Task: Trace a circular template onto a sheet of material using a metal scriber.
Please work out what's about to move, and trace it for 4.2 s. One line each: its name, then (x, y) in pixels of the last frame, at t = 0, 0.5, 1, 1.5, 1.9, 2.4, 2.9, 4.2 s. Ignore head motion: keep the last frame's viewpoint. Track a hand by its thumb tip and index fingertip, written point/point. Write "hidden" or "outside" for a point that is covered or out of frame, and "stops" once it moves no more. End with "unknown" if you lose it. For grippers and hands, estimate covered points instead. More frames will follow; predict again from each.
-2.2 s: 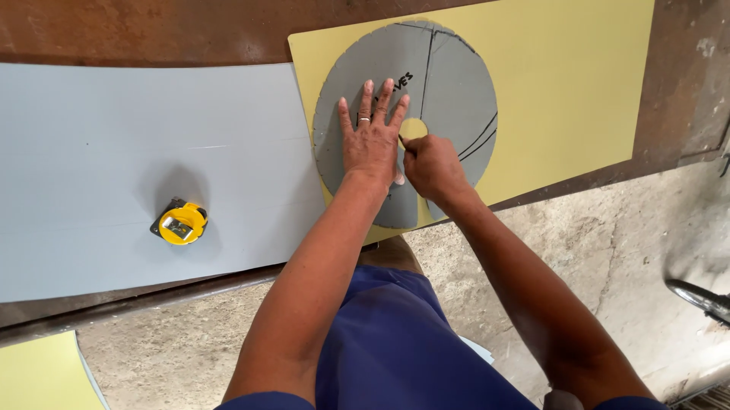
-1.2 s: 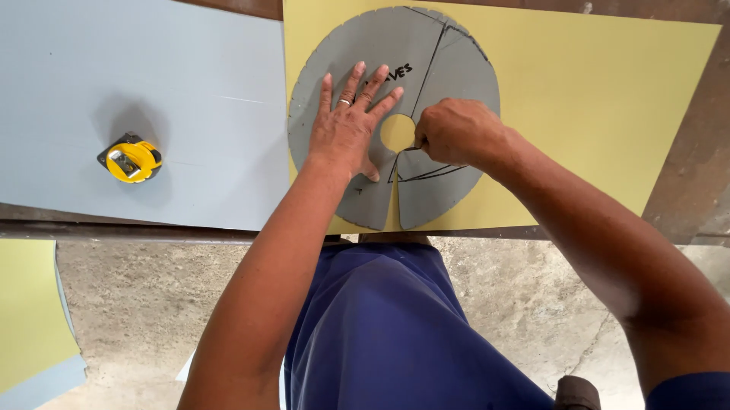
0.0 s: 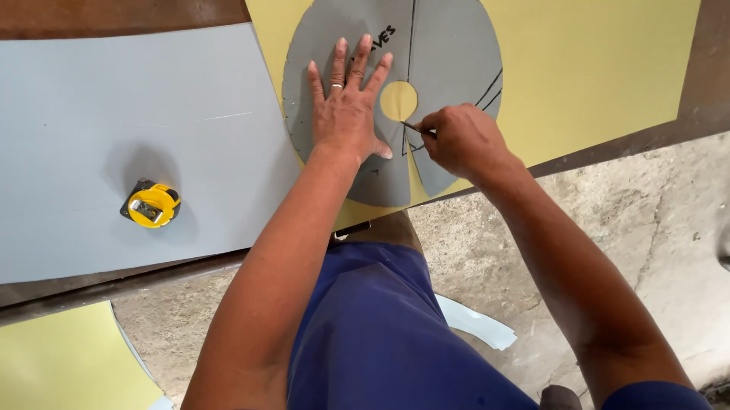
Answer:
metal scriber with loop handle: (424, 131) (426, 146) (422, 152) (418, 151) (419, 200) (416, 215) (422, 165) (436, 210)
right hand: (424, 135)/(420, 134) (428, 150)/(421, 144) (423, 157)/(419, 150) (421, 163)/(418, 163) (424, 209)/(422, 205) (420, 223)/(417, 220) (421, 171)/(419, 161) (438, 215)/(434, 207)

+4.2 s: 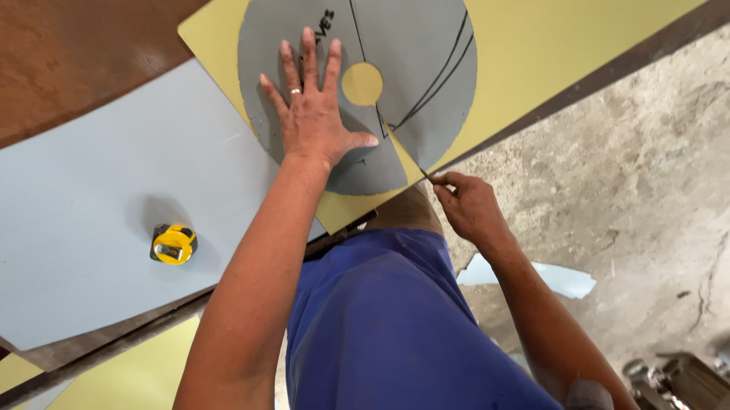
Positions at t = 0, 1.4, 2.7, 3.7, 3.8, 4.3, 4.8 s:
metal scriber with loop handle: (436, 181) (401, 64) (461, 161) (508, 101) (521, 29) outside outside
left hand: (374, 150)/(335, 42) (372, 149)/(334, 38) (368, 177)/(426, 129) stops
right hand: (437, 186)/(434, 178) (410, 63)/(409, 72) (461, 165)/(460, 161) (500, 111)/(491, 100) (521, 57)/(516, 43) outside outside

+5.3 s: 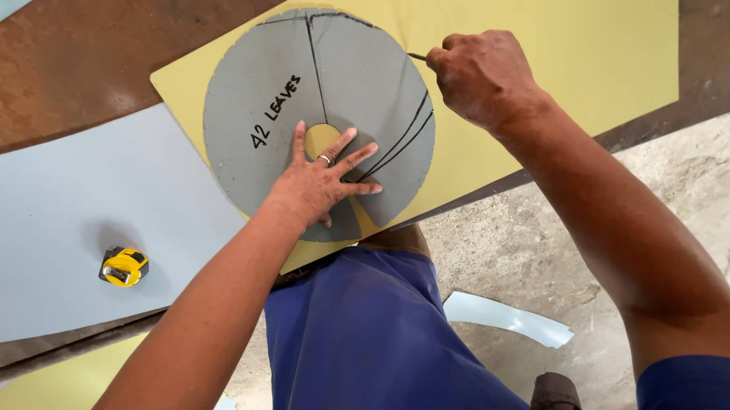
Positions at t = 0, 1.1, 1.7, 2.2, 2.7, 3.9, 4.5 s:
metal scriber with loop handle: (422, 58) (440, 176) (414, 216) (390, 233) (395, 172) (380, 106) hidden
left hand: (320, 230)/(380, 191) (321, 234)/(377, 195) (317, 226)/(377, 191) (315, 229)/(375, 192) (313, 230)/(374, 189) (362, 135)/(293, 113) (366, 159)/(291, 132)
right hand: (448, 64)/(442, 65) (449, 194)/(451, 193) (416, 241)/(418, 232) (389, 262)/(392, 256) (397, 186)/(402, 188) (393, 115)/(390, 120) (307, 241)/(307, 236)

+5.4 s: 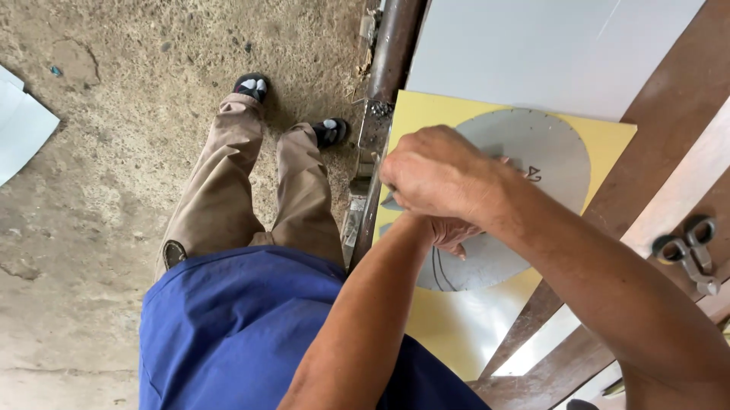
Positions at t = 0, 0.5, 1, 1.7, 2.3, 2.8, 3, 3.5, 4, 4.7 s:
metal scriber with loop handle: hidden hidden hidden (450, 126) (528, 117) (500, 118) (513, 120) (548, 119) (566, 123) (567, 127)
left hand: (473, 257)/(526, 199) (462, 254)/(511, 199) (457, 268)/(508, 216) (453, 259)/(507, 214) (459, 262)/(510, 215) (463, 264)/(509, 216) stops
right hand: (406, 194)/(408, 190) (410, 184)/(404, 183) (418, 163)/(413, 164) (472, 117)/(470, 112) (537, 118)/(540, 111) (523, 114)/(524, 110) (535, 114)/(537, 114) (562, 126)/(566, 119) (576, 128)/(583, 124) (582, 129)/(584, 129)

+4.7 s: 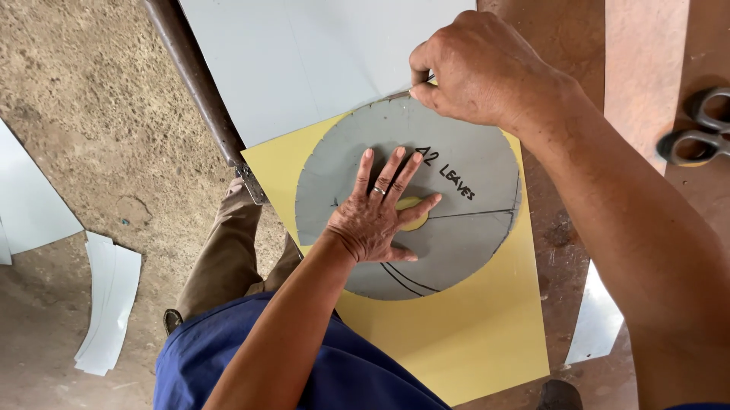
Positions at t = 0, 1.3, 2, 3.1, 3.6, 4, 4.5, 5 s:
metal scriber with loop handle: (408, 92) (450, 101) (466, 94) (513, 119) (536, 145) (544, 162) (548, 192) (544, 229)
right hand: (423, 86)/(428, 84) (455, 100)/(467, 92) (471, 100)/(483, 90) (522, 120)/(534, 116) (543, 150)/(555, 146) (550, 168)/(562, 166) (551, 199)/(566, 205) (547, 233)/(553, 231)

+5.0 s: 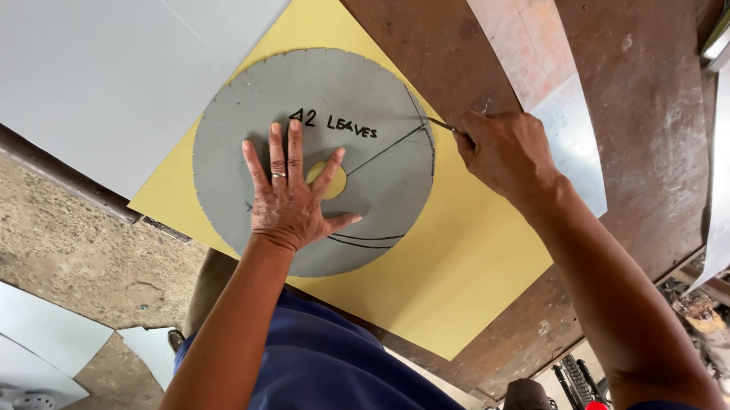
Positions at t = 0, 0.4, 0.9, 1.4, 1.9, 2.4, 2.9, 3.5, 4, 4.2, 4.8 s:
metal scriber with loop handle: (453, 130) (462, 164) (468, 183) (456, 157) (465, 174) (481, 170) (384, 154) (383, 41) (411, 52) (400, 152) (394, 296)
right hand: (457, 132)/(463, 127) (464, 172)/(472, 169) (468, 187)/(472, 179) (456, 166)/(458, 159) (464, 179)/(467, 178) (469, 195)/(471, 167) (368, 141)/(377, 136) (338, 55)/(352, 52) (366, 54)/(366, 51) (393, 134)/(394, 124) (396, 284)/(384, 268)

